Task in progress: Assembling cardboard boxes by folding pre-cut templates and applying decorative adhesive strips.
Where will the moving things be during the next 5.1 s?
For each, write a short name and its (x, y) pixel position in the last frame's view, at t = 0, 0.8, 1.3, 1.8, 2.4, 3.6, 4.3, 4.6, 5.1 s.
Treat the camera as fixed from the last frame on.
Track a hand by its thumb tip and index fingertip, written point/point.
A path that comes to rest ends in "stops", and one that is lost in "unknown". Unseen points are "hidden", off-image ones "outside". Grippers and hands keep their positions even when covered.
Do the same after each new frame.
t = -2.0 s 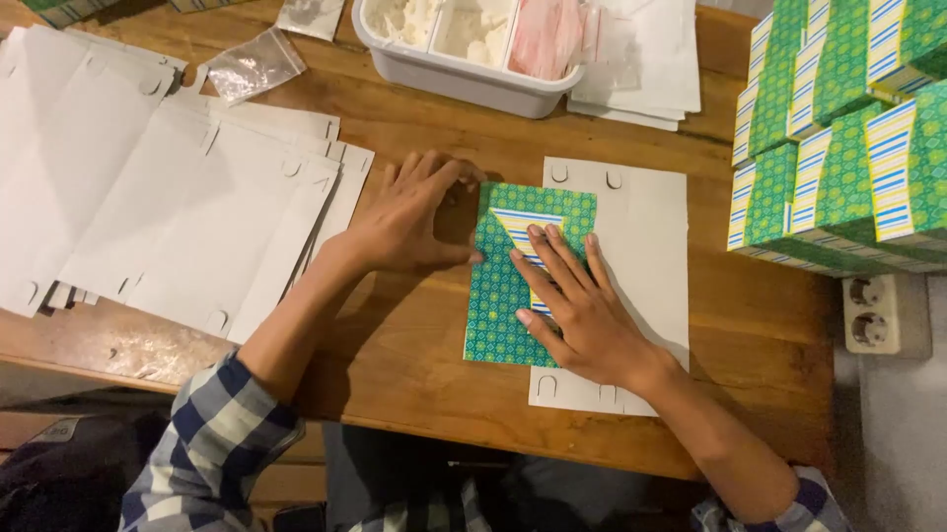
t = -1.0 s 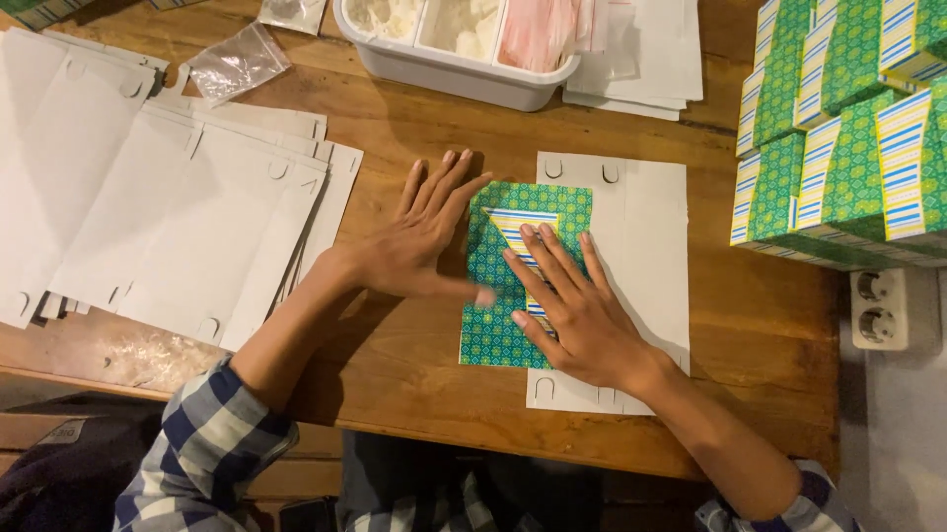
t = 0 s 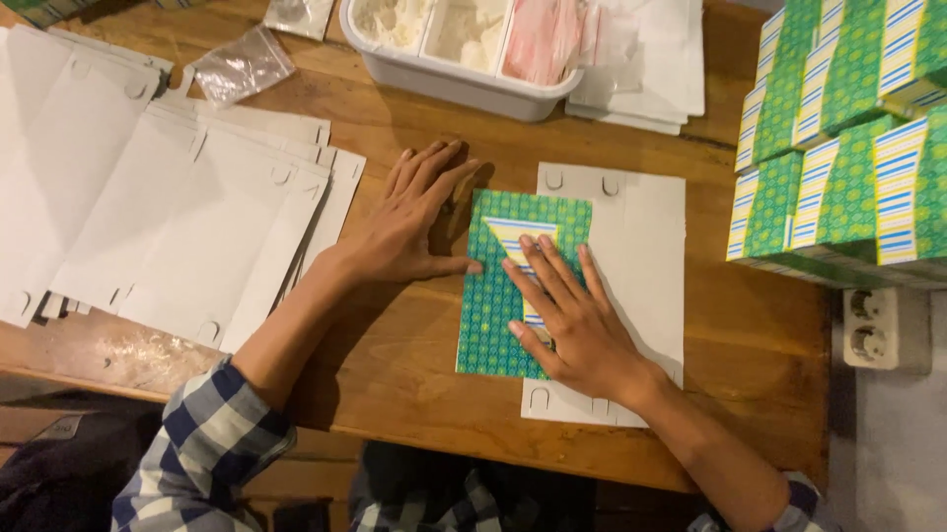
green patterned cardboard box template with white inside: (571, 293) (575, 298) (573, 301) (573, 298) (571, 296) (572, 298) (573, 301) (578, 309) (588, 313)
left hand: (484, 273)/(478, 162) (484, 340)/(497, 180) (479, 369)/(502, 194) (478, 210)/(466, 139) (484, 295)/(486, 165) (492, 254)/(480, 150) (478, 310)/(489, 176) (485, 355)/(506, 209) (598, 411)/(628, 325)
right hand: (510, 324)/(499, 263) (510, 328)/(511, 259) (505, 333)/(506, 262) (509, 335)/(504, 264) (507, 334)/(505, 263) (509, 335)/(504, 265) (508, 335)/(508, 264) (537, 310)/(546, 237) (627, 233)/(614, 218)

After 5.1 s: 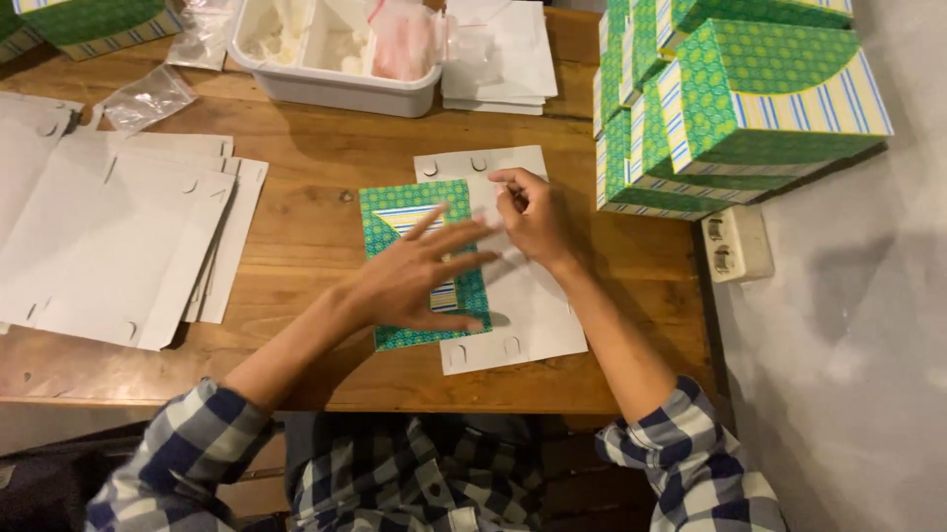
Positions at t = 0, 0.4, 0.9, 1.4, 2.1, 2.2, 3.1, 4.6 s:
green patterned cardboard box template with white inside: (473, 262) (475, 260) (473, 261) (470, 261) (419, 267) (414, 267) (415, 265) (375, 261)
left hand: (484, 337)/(502, 262) (473, 346)/(496, 283) (471, 356)/(485, 293) (466, 343)/(473, 293) (319, 364)/(319, 301) (317, 361)/(311, 304) (541, 366)/(534, 317) (449, 312)/(452, 304)
right hand: (501, 193)/(489, 182) (507, 191)/(492, 180) (506, 189)/(492, 181) (505, 189)/(491, 180) (504, 187)/(490, 178) (505, 187)/(489, 178) (508, 181)/(495, 171) (518, 346)/(521, 317)

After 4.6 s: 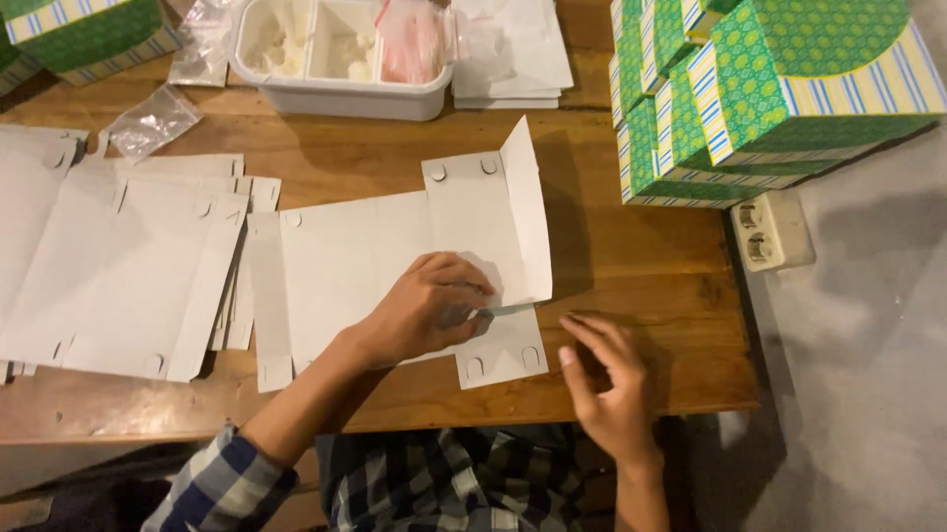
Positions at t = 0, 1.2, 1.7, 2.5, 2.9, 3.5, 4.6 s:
green patterned cardboard box template with white inside: (407, 273) (408, 256) (410, 254) (405, 250) (404, 249) (405, 249) (415, 248)
left hand: (486, 321)/(489, 312) (503, 314)/(517, 300) (504, 301)/(518, 291) (502, 297)/(519, 287) (500, 309)/(516, 298) stops
right hand: (562, 352)/(562, 322) (542, 377)/(552, 349) (531, 372)/(538, 342) (528, 349)/(528, 335) (532, 335)/(536, 325) (536, 329)/(553, 307) (544, 334)/(563, 314)

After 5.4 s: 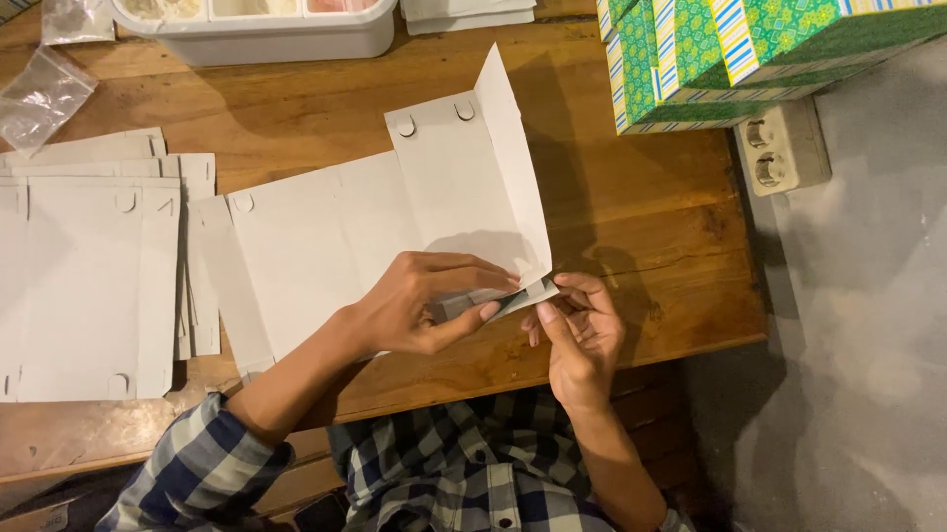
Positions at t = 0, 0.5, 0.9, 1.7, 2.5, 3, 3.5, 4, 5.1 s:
green patterned cardboard box template with white inside: (388, 228) (390, 223) (392, 230) (381, 235) (362, 252) (359, 262) (379, 328) (423, 299) (415, 262)
left hand: (494, 307)/(518, 293) (492, 313)/(523, 307) (486, 318)/(529, 302) (482, 335)/(524, 293) (454, 327)/(499, 310) (428, 355)/(479, 345) (396, 443)/(436, 452) (369, 409)/(380, 403) (294, 287)/(286, 223)
right hand: (543, 307)/(557, 280) (537, 306)/(553, 283) (538, 310)/(551, 283) (522, 303)/(541, 283) (507, 258)/(506, 253) (539, 102)/(501, 92) (571, 260)/(554, 271) (609, 380)/(590, 391) (419, 415)/(385, 400)

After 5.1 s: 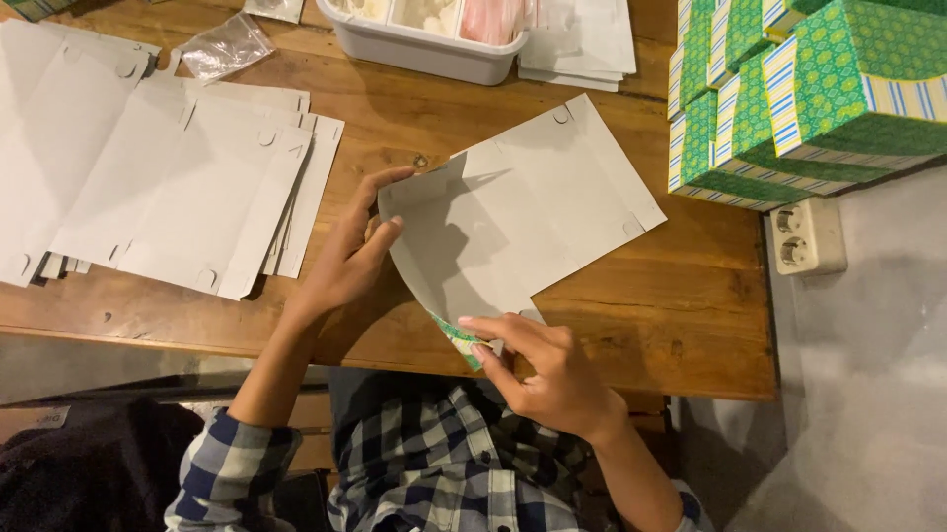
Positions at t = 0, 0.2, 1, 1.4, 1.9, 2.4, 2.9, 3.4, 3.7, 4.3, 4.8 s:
green patterned cardboard box template with white inside: (506, 222) (502, 220) (496, 216) (495, 206) (497, 202) (493, 189) (492, 181) stops
left hand: (400, 221)/(412, 170) (402, 206)/(388, 155) (455, 317)/(452, 261) (435, 295)/(424, 294) (432, 287)/(436, 276) (431, 279)/(439, 270) (430, 279)/(430, 274) (442, 273)/(434, 272) (441, 274)/(433, 278) (440, 276)/(435, 271) (451, 309)/(438, 274)
right hand: (475, 349)/(454, 324) (455, 362)/(448, 327) (475, 329)/(469, 315) (481, 297)/(476, 278) (474, 337)/(473, 325) (477, 297)/(458, 294) (453, 280)/(450, 287) (453, 279)/(455, 291) (454, 280)/(454, 289) (457, 277)/(460, 286) (462, 295)/(470, 273)

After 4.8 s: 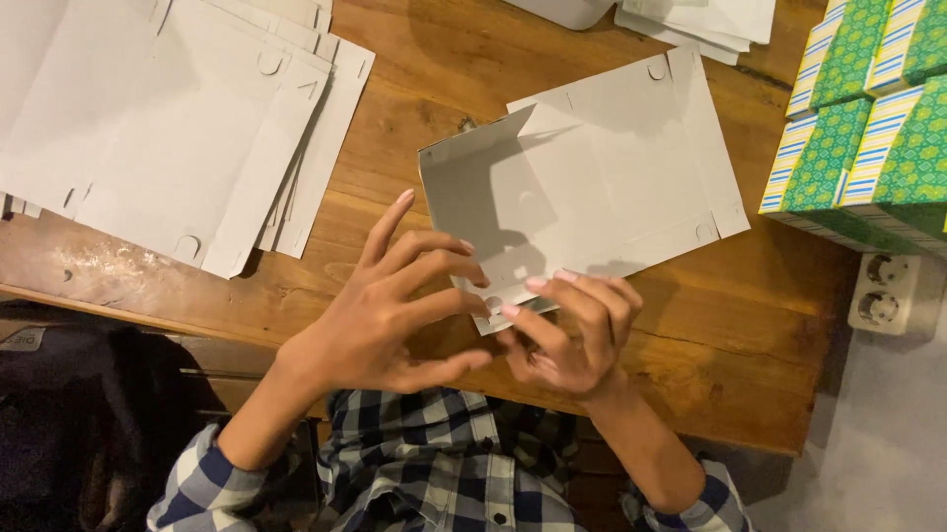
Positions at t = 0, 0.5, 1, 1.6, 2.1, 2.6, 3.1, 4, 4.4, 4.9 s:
green patterned cardboard box template with white inside: (573, 189) (579, 194) (588, 193) (596, 197) (568, 224) (552, 235) (553, 245) (570, 218) stops
left hand: (491, 361)/(481, 311) (487, 322)/(488, 317) (489, 317)/(481, 316) (495, 321)/(494, 310) (442, 315)/(452, 281) (411, 285)/(404, 291) (428, 314)/(427, 322) (461, 318)/(486, 298) (469, 322)/(494, 300) (475, 326)/(500, 307)
right hand: (502, 327)/(516, 305) (509, 315)/(518, 308) (508, 312)/(517, 316) (512, 309)/(521, 316) (553, 298)/(548, 276) (544, 329)/(539, 326) (541, 308)/(537, 308) (490, 296)/(487, 289) outside/(657, 522) (779, 519)/(762, 498)

